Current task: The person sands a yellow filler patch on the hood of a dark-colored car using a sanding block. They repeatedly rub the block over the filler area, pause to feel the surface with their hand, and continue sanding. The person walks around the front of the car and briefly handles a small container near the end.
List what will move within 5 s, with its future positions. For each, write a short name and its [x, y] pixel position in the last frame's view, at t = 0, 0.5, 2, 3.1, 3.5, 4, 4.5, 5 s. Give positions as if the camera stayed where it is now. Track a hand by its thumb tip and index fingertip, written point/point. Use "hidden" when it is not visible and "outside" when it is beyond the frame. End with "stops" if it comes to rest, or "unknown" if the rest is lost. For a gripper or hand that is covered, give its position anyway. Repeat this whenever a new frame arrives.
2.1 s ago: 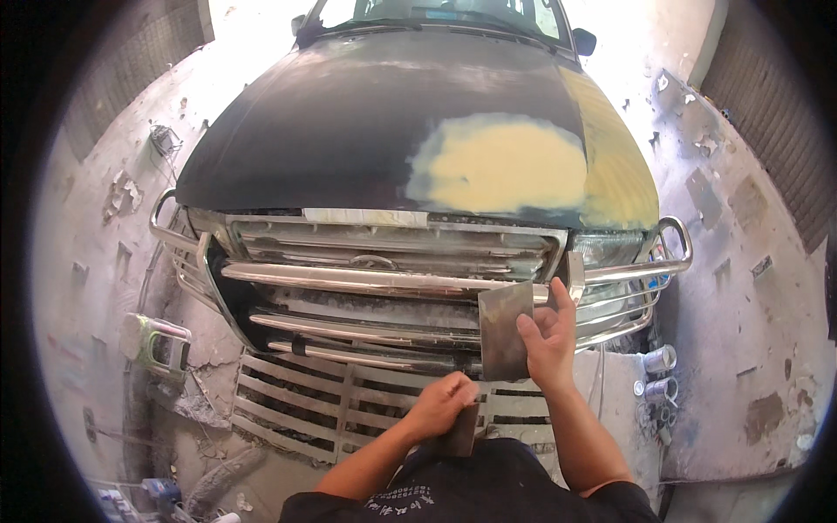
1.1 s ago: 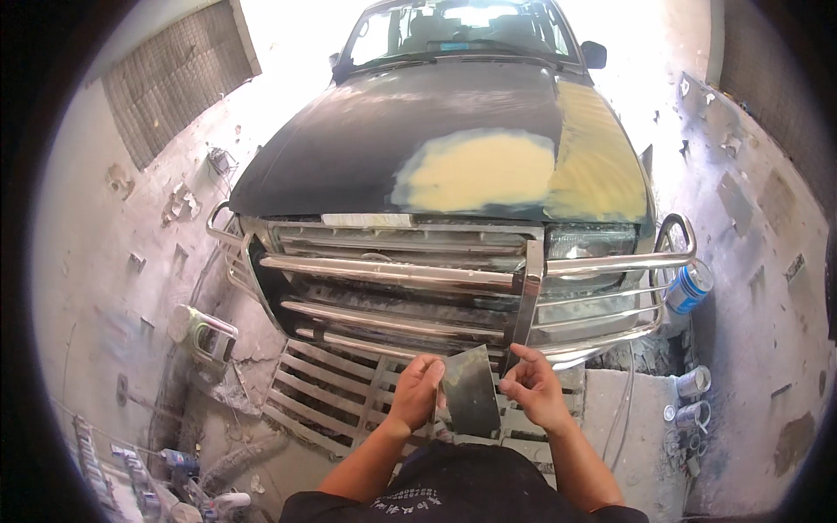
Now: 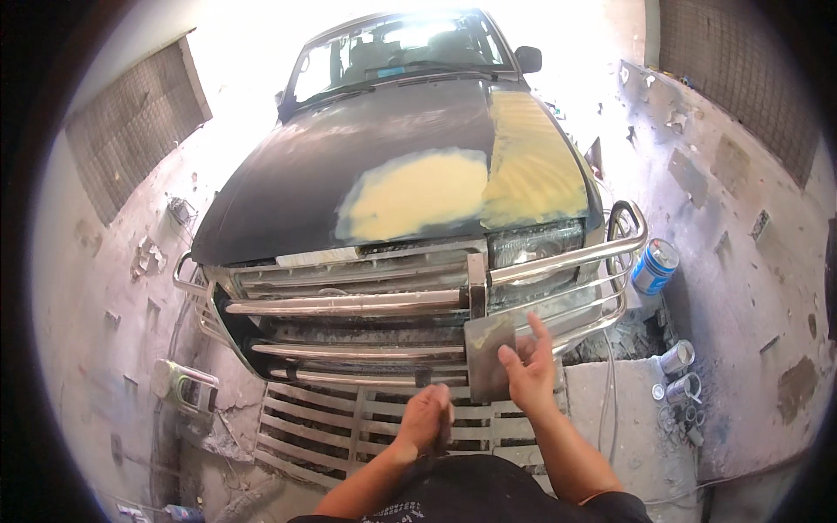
filler-stained metal scraper: [490, 357] [470, 353] [517, 380] [494, 385] [502, 343] [566, 333] [592, 339] [608, 351]
dark rectangular scraper: [442, 426] [447, 385] [432, 413] [463, 393] [477, 365] [543, 348] [563, 354] [577, 364]
left hand: [442, 389]/[449, 405] [439, 378]/[437, 367] [423, 371]/[422, 398] [446, 362]/[455, 371] [442, 349]/[448, 361] [372, 416]/[376, 427] [364, 388]/[378, 411] [383, 247]/[372, 213]
right hand: [502, 351]/[529, 317] [486, 367]/[500, 337] [523, 373]/[539, 336] [492, 395]/[515, 357] [494, 365]/[526, 327] [554, 344]/[589, 326] [578, 352]/[607, 335] [593, 361]/[622, 350]

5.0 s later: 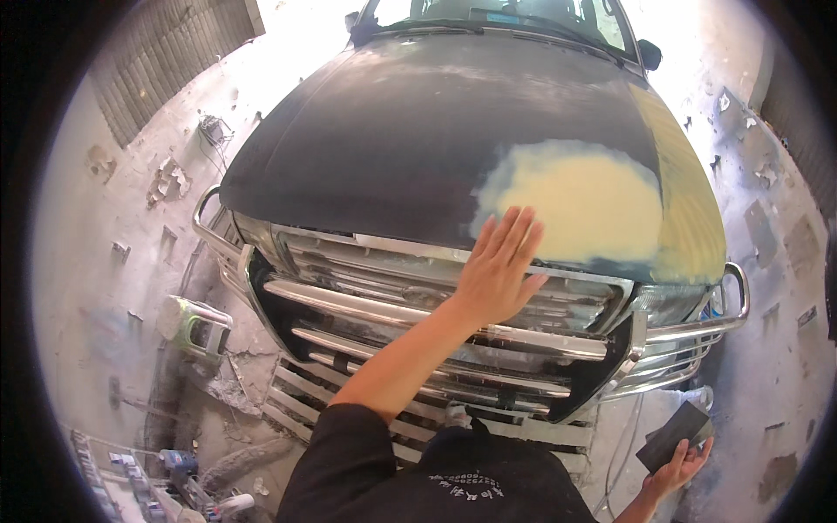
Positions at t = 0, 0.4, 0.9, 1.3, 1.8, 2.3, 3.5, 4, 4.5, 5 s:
filler-stained metal scraper: [701, 434] [702, 429] [699, 431] [694, 433] [686, 464] [682, 467] [687, 454] [687, 452] [686, 450] [691, 427]
dark rectangular scraper: [672, 437] [675, 432] [671, 432] [666, 435] [661, 460] [656, 464] [661, 449] [665, 475] [666, 451] [666, 428]
left hand: [540, 274]/[541, 225] [459, 226]/[440, 181] [500, 247]/[492, 200] [439, 235]/[421, 189] [648, 267]/[648, 219] [646, 278]/[656, 238] unknown
right hand: [689, 442]/[709, 434] [690, 435]/[711, 428] [687, 435]/[707, 430] [680, 439]/[702, 433] [671, 468]/[695, 466] [669, 471]/[690, 471] [670, 459]/[692, 461] [673, 484]/[689, 489] [675, 459]/[692, 461] [678, 433]/[698, 432]

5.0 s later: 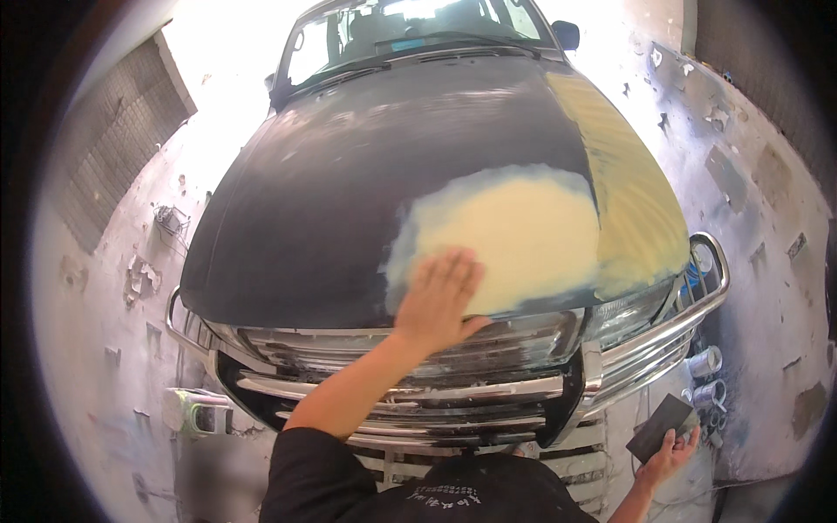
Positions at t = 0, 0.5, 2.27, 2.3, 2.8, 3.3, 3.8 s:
filler-stained metal scraper: [687, 422] [682, 424] hidden hidden [689, 464] [686, 443] [681, 452]
dark rectangular scraper: [659, 429] [653, 427] [662, 456] [663, 459] [669, 463] [662, 447] [657, 455]
left hand: [486, 318]/[478, 263] [356, 293]/[330, 253] [591, 173]/[567, 141] [597, 171]/[572, 139] [606, 181]/[578, 147] [602, 284]/[601, 239] [547, 306]/[557, 263]
right hand: [673, 433]/[696, 423] [668, 431]/[691, 423] [672, 461]/[693, 459] [673, 463]/[693, 462] [679, 469]/[696, 467] [673, 451]/[692, 447] [667, 458]/[688, 455]

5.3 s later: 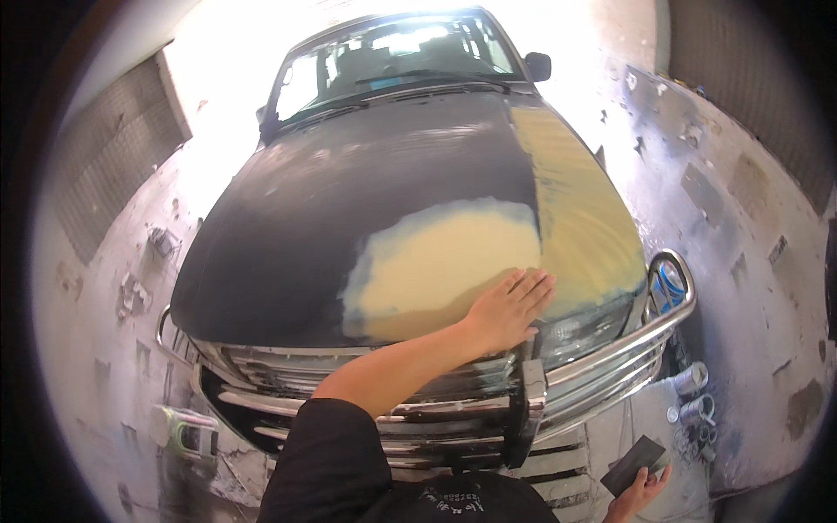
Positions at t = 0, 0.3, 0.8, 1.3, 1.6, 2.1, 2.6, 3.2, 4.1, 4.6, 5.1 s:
dark rectangular scraper: [633, 467] [626, 455] [613, 442] [603, 440] [608, 436] [603, 429] [617, 452] [627, 501] [615, 469] [607, 468] [618, 462]
left hand: [535, 330]/[550, 291] [463, 342]/[469, 297] [350, 349]/[337, 299] [250, 311]/[233, 293] [244, 303]/[226, 292] [331, 322]/[310, 287] [344, 232]/[316, 216] [527, 207]/[502, 179] [328, 202]/[308, 193] [307, 246]/[286, 231] [464, 248]/[439, 212]
right hand: [645, 471]/[670, 463] [639, 458]/[665, 448] [627, 441]/[655, 430] [611, 441]/[641, 434] [617, 436]/[645, 425] [610, 433]/[638, 420] [629, 454]/[655, 448] [636, 505]/[659, 504] [624, 474]/[652, 474] [619, 468]/[645, 464] [632, 467]/[657, 458]

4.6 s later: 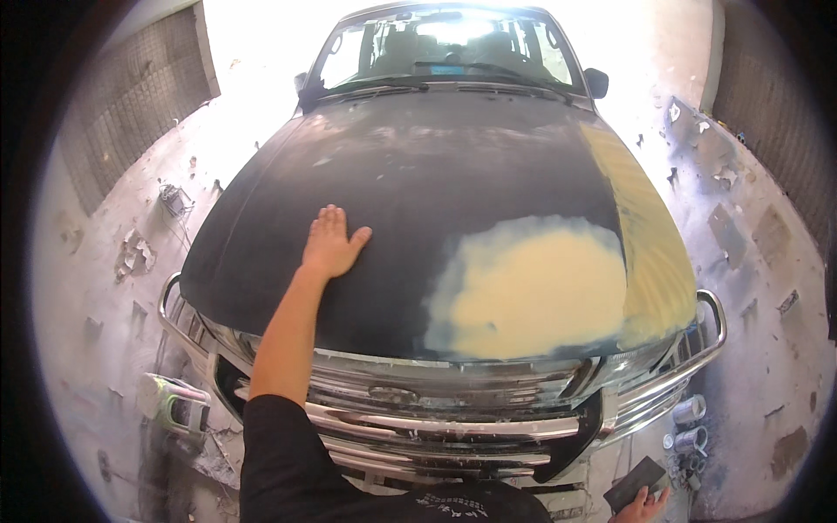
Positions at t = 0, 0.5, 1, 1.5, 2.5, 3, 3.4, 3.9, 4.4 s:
filler-stained metal scraper: hidden [665, 478] [671, 479] [656, 466] outside outside [710, 491] [732, 470] [749, 448]
dark rectangular scraper: [634, 485] [640, 481] [647, 483] [631, 470] outside outside [696, 492] [721, 470] [741, 451]
left hand: [364, 231]/[336, 209] [553, 265]/[527, 221] [607, 345]/[614, 302] [413, 344]/[399, 293] [645, 327]/[649, 271] [673, 307]/[664, 262] [663, 264]/[657, 236] [653, 262]/[652, 241] [627, 280]/[621, 259]
right hand: [647, 485]/[666, 483] [652, 485]/[672, 478] [658, 487]/[677, 481] [642, 475]/[665, 467] outside outside [703, 493]/[714, 492] [727, 471]/[734, 472] [746, 451]/[752, 450]

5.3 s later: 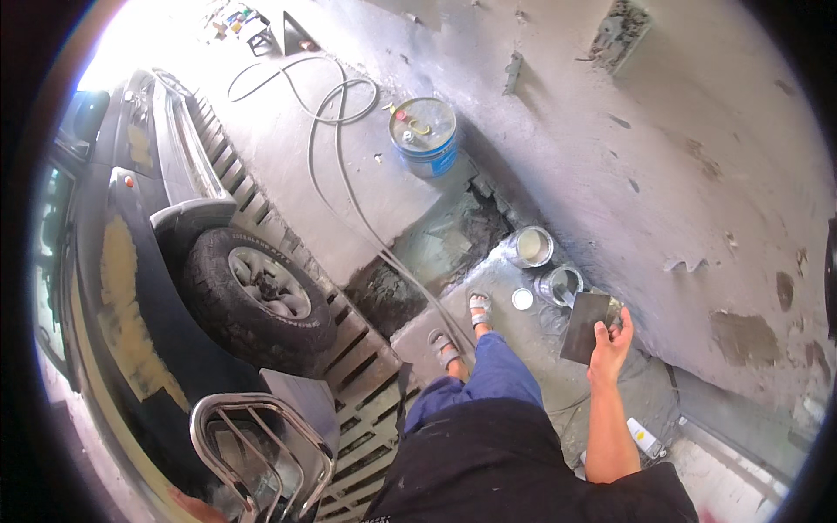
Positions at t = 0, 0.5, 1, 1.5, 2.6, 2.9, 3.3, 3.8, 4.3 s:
filler-stained metal scraper: [612, 315] [612, 279] [607, 267] [608, 266] [599, 300] [596, 307] hidden hidden hidden
dark rectangular scraper: [586, 328] [591, 295] [587, 284] [590, 283] [582, 320] [581, 324] [572, 311] [567, 290] [565, 286]
left hand: [170, 483]/[161, 482] [388, 410]/[381, 376] [439, 413]/[452, 394] [436, 435]/[436, 422] [431, 485]/[430, 475] [436, 479]/[438, 469] [435, 456]/[432, 446] [430, 428]/[420, 414] [425, 409]/[417, 404]
right hand: [599, 326]/[623, 310] [602, 291]/[620, 274] [597, 278]/[613, 260] [600, 278]/[616, 259] [591, 312]/[604, 293] [591, 319]/[604, 299] [583, 305]/[595, 285] [577, 283]/[587, 262] [573, 279]/[581, 258]

